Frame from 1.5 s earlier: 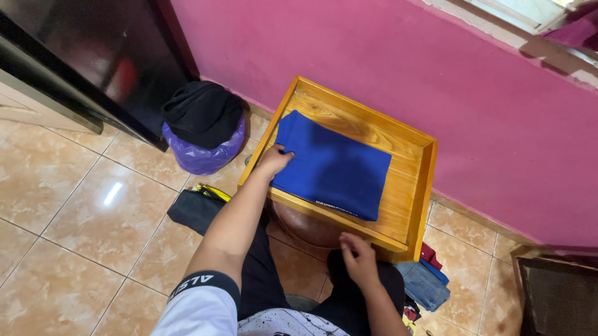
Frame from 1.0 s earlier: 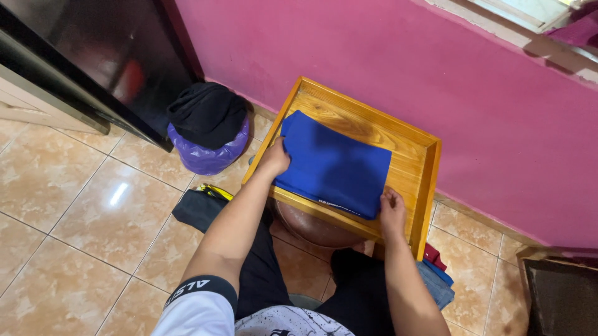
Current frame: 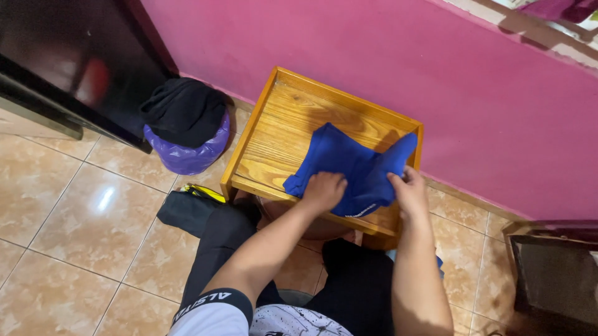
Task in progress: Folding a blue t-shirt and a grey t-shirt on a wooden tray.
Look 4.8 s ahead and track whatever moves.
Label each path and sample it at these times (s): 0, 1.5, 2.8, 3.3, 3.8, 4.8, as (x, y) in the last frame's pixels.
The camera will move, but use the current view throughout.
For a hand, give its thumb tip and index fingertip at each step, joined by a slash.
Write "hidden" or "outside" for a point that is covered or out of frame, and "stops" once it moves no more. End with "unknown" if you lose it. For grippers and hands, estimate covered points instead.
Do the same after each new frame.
blue t-shirt: (351, 172) (332, 163) (320, 190) (321, 196) (323, 201) (248, 257)
left hand: (348, 181)/(345, 178) (334, 160)/(334, 147) (285, 206)/(281, 200) (311, 199)/(303, 199) (326, 209)/(305, 206) (245, 249)/(235, 231)
right hand: (387, 172)/(393, 166) (332, 175)/(343, 152) (316, 216)/(312, 196) (312, 227)/(315, 206) (333, 230)/(351, 210) (355, 232)/(367, 220)

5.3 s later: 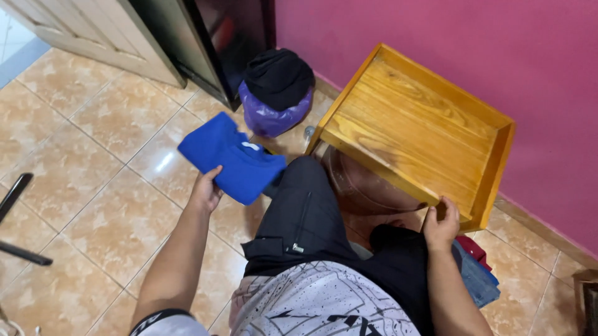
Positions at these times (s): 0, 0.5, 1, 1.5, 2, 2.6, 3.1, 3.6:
blue t-shirt: (231, 159) (219, 247) (228, 199) (242, 209) (234, 192) stops
left hand: (223, 163)/(215, 158) (217, 240)/(208, 235) (226, 201)/(221, 197) (242, 213)/(239, 215) (225, 210)/(206, 219) (237, 232)/(224, 229) (313, 172)/(315, 160) (339, 192)/(332, 182)
right hand: (432, 206)/(443, 196) (427, 210)/(436, 200) (430, 209)/(434, 202) (426, 207)/(430, 202) (427, 212)/(432, 204) (431, 214)/(433, 206) (467, 330)/(469, 335) (422, 298)/(422, 301)

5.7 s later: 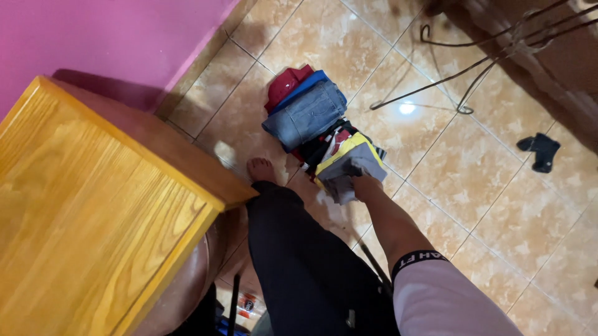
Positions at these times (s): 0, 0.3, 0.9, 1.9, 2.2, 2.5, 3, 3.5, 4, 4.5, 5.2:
grey printed t-shirt: (351, 174) (344, 178) (354, 242) outside outside outside outside outside outside outside outside
right hand: (356, 190)/(353, 184) (368, 183)/(369, 177) (386, 224)/(410, 225) outside outside outside outside outside outside outside outside

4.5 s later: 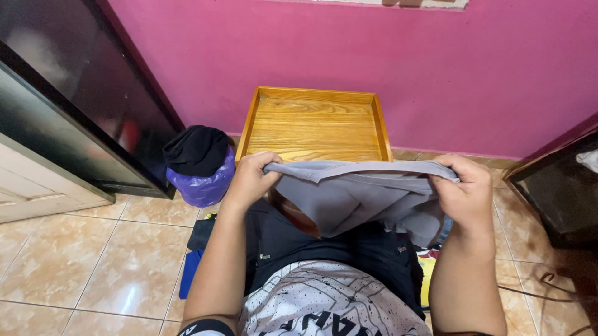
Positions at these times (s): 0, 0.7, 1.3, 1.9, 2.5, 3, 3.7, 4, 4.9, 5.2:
grey printed t-shirt: (357, 196) (344, 188) (342, 188) (350, 179) (328, 171) (327, 177) (348, 199) (373, 209) (394, 219) (394, 218)
left hand: (275, 172)/(281, 171) (266, 148)/(254, 149) (261, 149)/(250, 159) (262, 135)/(254, 145) (233, 101)/(240, 107) (235, 117)/(240, 122) (271, 154)/(270, 155) (302, 182)/(316, 165) (354, 212)/(386, 202) (363, 210)/(379, 203)
right hand: (433, 171)/(428, 170) (434, 154)/(435, 148) (432, 150)/(432, 162) (449, 140)/(453, 131) (418, 165)/(418, 162) (422, 158)/(418, 166) (436, 182)/(431, 192) (436, 187)/(429, 194) (436, 198)/(425, 205) (438, 196)/(431, 203)

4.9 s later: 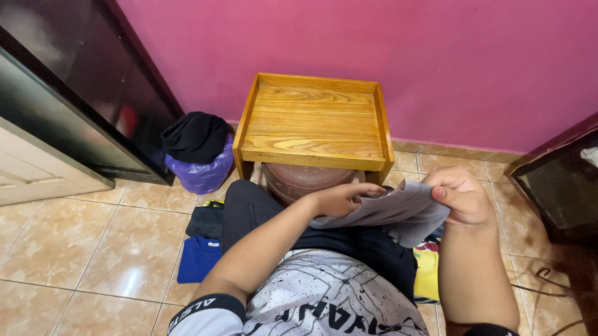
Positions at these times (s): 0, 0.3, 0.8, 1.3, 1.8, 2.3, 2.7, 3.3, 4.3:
grey printed t-shirt: (392, 211) (392, 210) (383, 208) (370, 200) (339, 192) (304, 194) (322, 222) (322, 228) (360, 182)
left hand: (352, 202)/(385, 193) (361, 201)/(378, 194) (334, 192)/(332, 191) (318, 174)/(322, 171) (284, 143)/(287, 136) (283, 147)/(294, 139) (327, 193)/(333, 198) (337, 202)/(345, 210) (280, 144)/(289, 145)
right hand: (436, 191)/(424, 197) (438, 188)/(430, 196) (438, 187)/(429, 197) (435, 183)/(430, 192) (397, 187)/(393, 195) (332, 237)/(331, 234) (339, 203)/(344, 182) (343, 212)/(342, 204) (463, 150)/(464, 146)

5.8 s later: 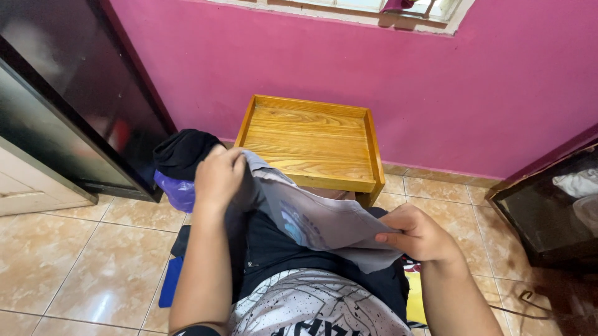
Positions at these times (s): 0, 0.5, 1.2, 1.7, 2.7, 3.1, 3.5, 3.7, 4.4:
grey printed t-shirt: (316, 215) (304, 214) (327, 175) (337, 153) (300, 173) (296, 191) (298, 181) (283, 174) (271, 178)
left hand: (242, 157)/(246, 155) (292, 142)/(301, 151) (238, 79)/(236, 74) (246, 100)/(241, 101) (298, 122)/(297, 121) (325, 162)/(321, 149) (324, 125)/(328, 125) (294, 112)/(297, 110) (164, 165)/(159, 149)
right hand: (370, 237)/(393, 246) (314, 283)/(337, 278) (412, 157)/(404, 152) (466, 65)/(464, 66) (337, 135)/(328, 131) (316, 142)/(310, 140) (325, 199)/(323, 181) (317, 193)/(328, 200) (426, 163)/(421, 156)

